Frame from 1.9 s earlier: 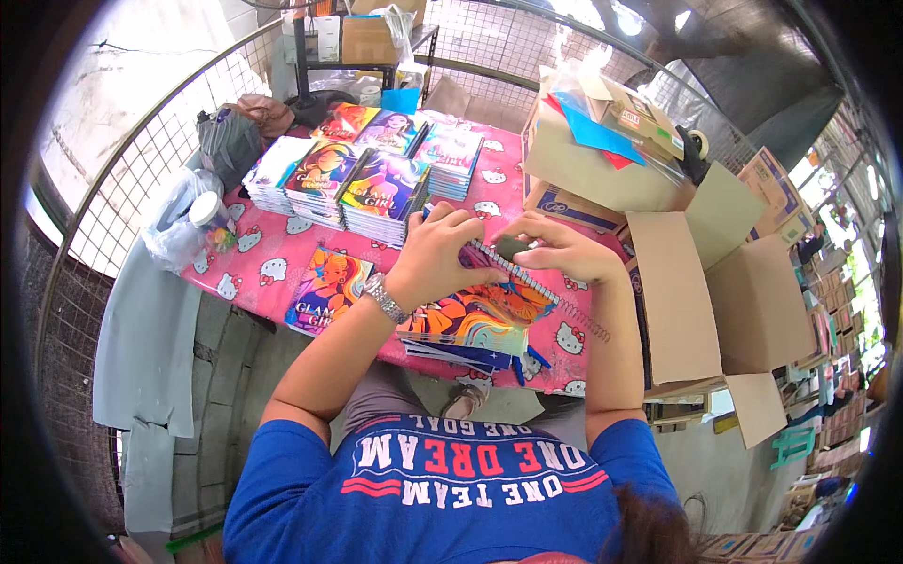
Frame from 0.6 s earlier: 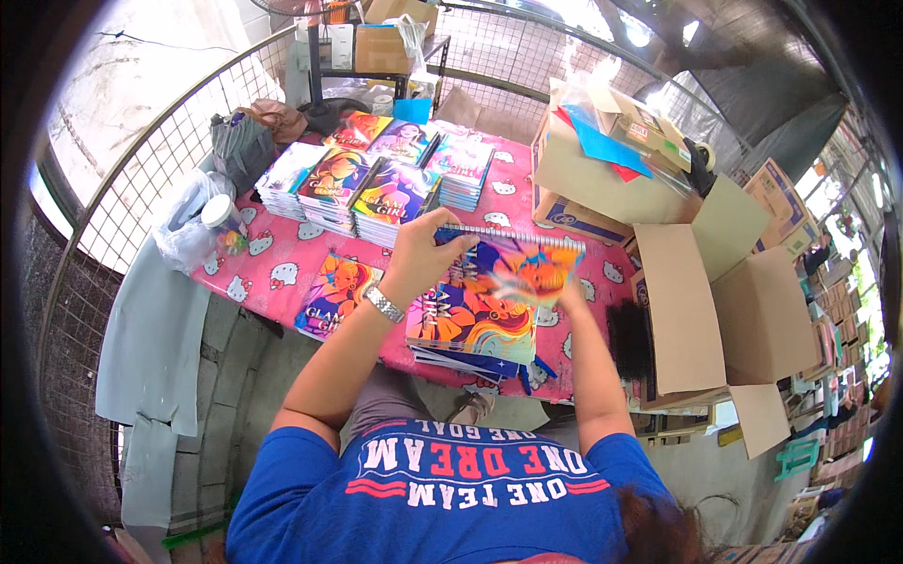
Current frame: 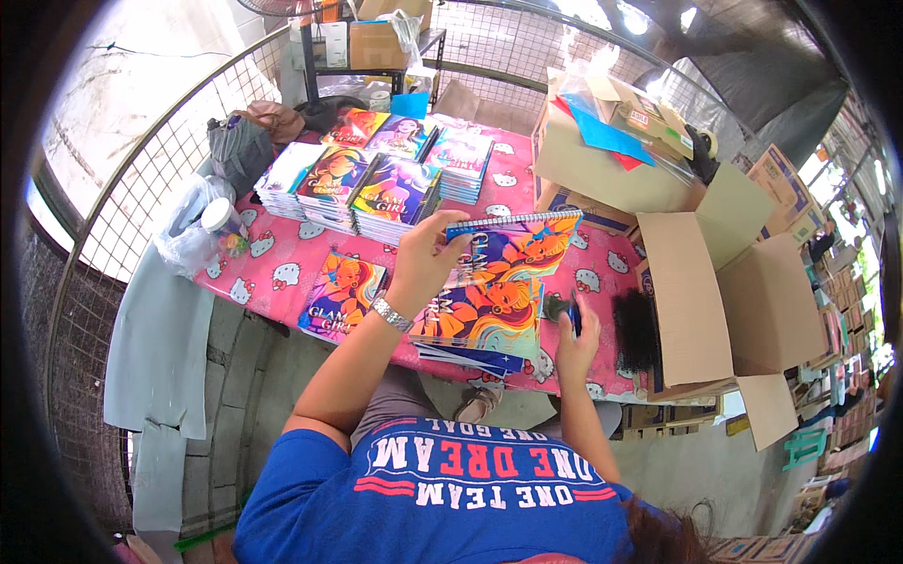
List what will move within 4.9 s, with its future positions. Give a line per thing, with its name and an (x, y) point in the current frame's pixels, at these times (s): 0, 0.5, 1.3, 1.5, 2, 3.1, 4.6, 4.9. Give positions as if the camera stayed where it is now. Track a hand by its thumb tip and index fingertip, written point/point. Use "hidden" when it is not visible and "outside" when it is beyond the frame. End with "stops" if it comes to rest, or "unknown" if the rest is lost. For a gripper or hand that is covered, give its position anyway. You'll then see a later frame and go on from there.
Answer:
Glam Girl notebook: (511, 248) (527, 248) (348, 296) stops
Glam Girl notebook: (477, 313) (477, 313) (477, 313) (477, 313) (477, 313) (519, 298) (481, 262) (475, 262)
blue-handled pliers: (574, 316) (488, 275) (534, 367) (546, 367) stops
black spiral coil: hidden hidden hidden hidden (623, 322) (576, 283) (583, 291) (581, 300)
left hand: (471, 231)/(466, 220) (468, 249)/(467, 239) (372, 271)/(375, 256) (345, 299)/(339, 272) (358, 259)/(353, 238) (533, 282)/(521, 263) (556, 285)/(555, 268) (548, 298)/(563, 281)
right hand: (553, 321)/(571, 301) (480, 290)/(488, 258) (533, 359)/(541, 345) (610, 335)/(621, 331) (626, 326)/(628, 319) (564, 286)/(564, 267) (578, 287)/(574, 269) (575, 306)/(576, 283)

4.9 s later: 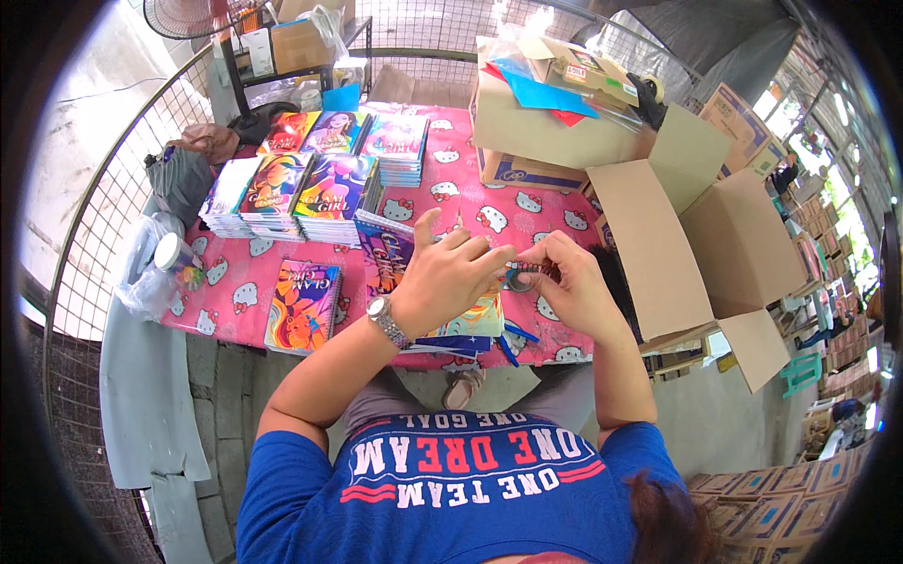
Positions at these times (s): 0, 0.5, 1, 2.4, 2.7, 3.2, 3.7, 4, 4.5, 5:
Glam Girl notebook: (395, 257) (391, 258) (468, 269) (466, 266) (464, 267) (458, 268) (452, 271) (460, 267) (445, 231) (453, 235)
dark green grip pad: (516, 281) (516, 281) (541, 237) (488, 225) (509, 221) (457, 227) (449, 224) (429, 216) (509, 272) (514, 276)
blue-handled pliers: (512, 340) (512, 340) (512, 340) (512, 340) (512, 340) (512, 340) (512, 340) (512, 340) (512, 340) (508, 282)
black spiral coil: (533, 268) (540, 277) (569, 277) (523, 266) (530, 271) (504, 263) (478, 267) (473, 252) (445, 197) (454, 203)
left hand: (498, 272)/(510, 252) (491, 281)/(497, 262) (480, 260)/(465, 240) (469, 252)/(445, 221) (466, 257)/(446, 227) (457, 258)/(434, 226) (410, 251)/(400, 229) (417, 244)/(411, 223) (403, 219)/(395, 216) (409, 229)/(403, 223)
right hand: (527, 275)/(525, 251) (530, 215)/(512, 221) (555, 236)/(516, 221) (512, 229)/(481, 218) (543, 212)/(482, 215) (479, 232)/(451, 220) (464, 219)/(423, 219) (454, 210)/(423, 204) (501, 288)/(520, 262) (492, 296)/(511, 261)

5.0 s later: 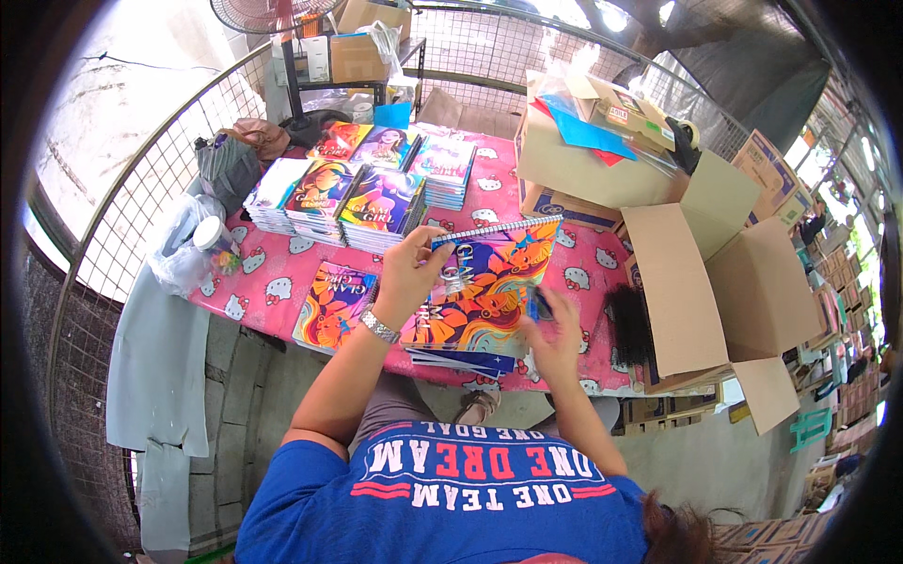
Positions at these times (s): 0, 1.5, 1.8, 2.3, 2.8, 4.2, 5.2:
Glam Girl notebook: (494, 258) (383, 245) (333, 306) stops
Glam Girl notebook: (467, 316) (467, 316) (467, 316) (467, 316) (474, 303) (476, 260) (526, 290)
dark green grip pad: (540, 306) (540, 306) (540, 306) (540, 306) (540, 306) (540, 306) (565, 284)
blue-handled pliers: (539, 309) (535, 298) (526, 360) (535, 363) stops
black spiral coil: hidden hidden hidden (605, 320) (612, 323) (560, 298) (571, 316)
left hand: (453, 247)/(448, 241) (322, 264)/(321, 259) (294, 315)/(289, 308) (295, 324)/(288, 319) (478, 268)/(480, 265) (528, 291)/(530, 272) (517, 307)/(505, 278)
right hand: (523, 321)/(544, 289) (539, 297)/(545, 274) (525, 363)/(534, 345) (587, 323)/(604, 314) (609, 287)/(610, 280) (552, 296)/(550, 272) (578, 288)/(551, 261)

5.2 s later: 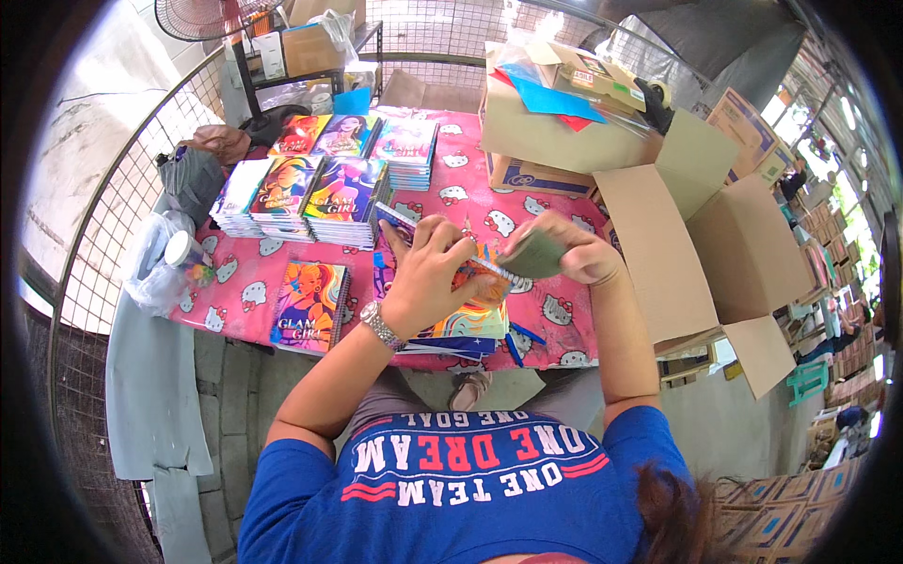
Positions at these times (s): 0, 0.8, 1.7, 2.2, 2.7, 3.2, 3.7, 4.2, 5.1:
Glam Girl notebook: (466, 278) (463, 273) (459, 273) (453, 271) (453, 264) (436, 231) (455, 240) (467, 239) (314, 306)
dark green grip pad: (535, 255) (537, 253) (501, 233) (452, 231) (436, 215) (512, 274) (519, 275) (530, 278) (530, 278)
blue-handled pliers: (518, 341) (518, 341) (518, 341) (518, 341) (518, 341) (518, 341) (501, 283) (432, 276) (518, 337)
black spiral coil: (543, 289) (535, 292) (513, 270) (488, 259) (473, 248) (440, 203) (461, 212) (464, 216) hidden
left hand: (486, 284)/(471, 256) (487, 285)/(470, 251) (461, 266)/(437, 233) (444, 257)/(421, 227) (424, 246)/(407, 227) (397, 228)/(395, 217) (413, 238)/(412, 226) (409, 251)/(411, 235) (314, 301)/(307, 276)
right hand: (548, 259)/(516, 233) (546, 268)/(497, 236) (520, 246)/(471, 218) (467, 246)/(444, 228) (457, 228)/(429, 206) (507, 294)/(525, 269) (490, 303)/(510, 266) (431, 307)/(434, 272) (565, 301)/(575, 291)

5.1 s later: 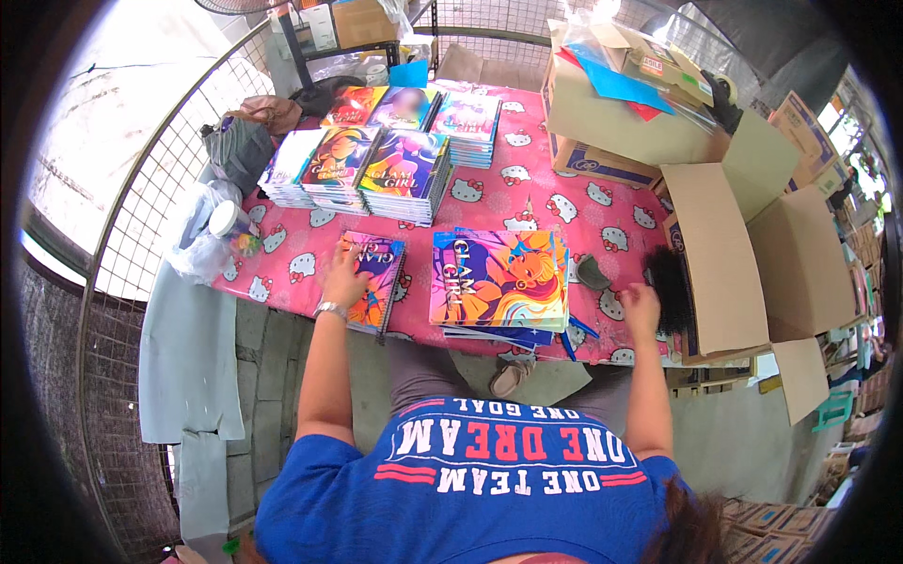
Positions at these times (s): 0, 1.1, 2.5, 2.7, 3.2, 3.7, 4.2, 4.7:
Glam Girl notebook: (498, 279) (519, 277) (514, 251) (507, 245) (487, 244) (546, 272) (562, 277) (555, 279)
dark green grip pad: (591, 274) (591, 274) (591, 274) (591, 274) (582, 258) (576, 248) (596, 243) (606, 237)
black spiral coil: hidden (644, 286) (601, 263) (599, 262) (598, 283) (597, 288) (622, 292) (608, 280)
left hand: (364, 275)/(358, 249) (501, 212)/(505, 207) (560, 253)/(556, 240) (561, 253)/(563, 239) (559, 264)/(564, 248) (542, 263)/(525, 238) (554, 276)/(540, 245) (554, 263)/(540, 228)
right hand: (620, 294)/(632, 284) (643, 254)/(634, 245) (599, 263)/(590, 245) (598, 260)/(591, 244) (603, 247)/(582, 238) (569, 240)/(571, 233) (606, 272)/(568, 234) (640, 250)/(587, 204)

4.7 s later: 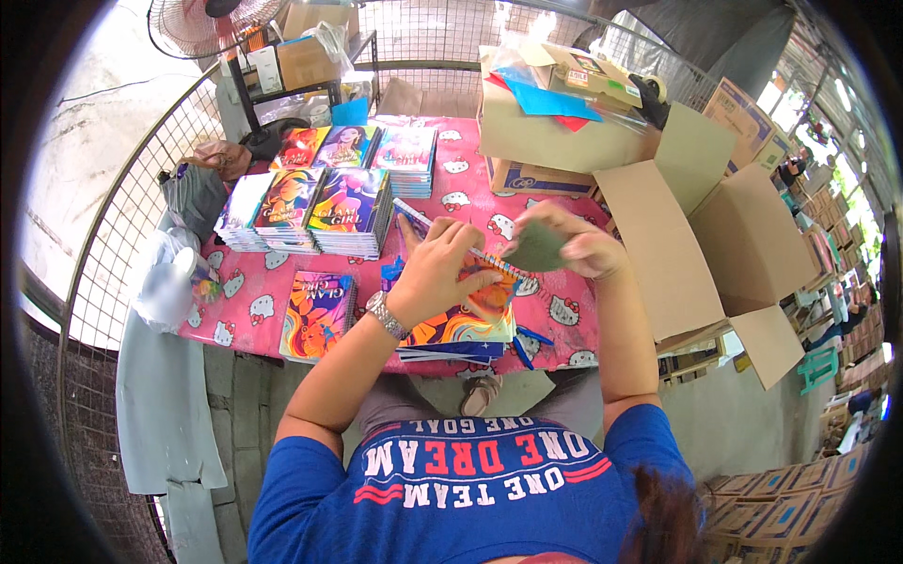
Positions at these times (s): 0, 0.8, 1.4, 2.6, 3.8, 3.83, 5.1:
Glam Girl notebook: (473, 282) (471, 273) (474, 276) (468, 266) (470, 239) (471, 239) (318, 317)
dark green grip pad: (538, 247) (531, 234) (521, 231) (449, 221) (522, 282) stops
blue-handled pliers: (526, 343) (526, 343) (526, 343) (526, 343) (440, 271) (439, 271) (533, 336)
black spiral coil: (543, 286) (533, 275) (523, 274) (483, 246) (465, 215) (466, 215) (349, 322)
left hand: (494, 278)/(477, 248) (478, 266)/(453, 237) (479, 269)/(455, 241) (434, 241)/(420, 225) (421, 242)/(415, 235) (420, 243)/(415, 235) (285, 342)/(275, 333)
right hand: (569, 254)/(516, 219) (562, 235)/(515, 208) (533, 246)/(484, 227) (463, 228)/(442, 219) (437, 293)/(447, 249) (436, 292)/(446, 249) (574, 290)/(583, 284)

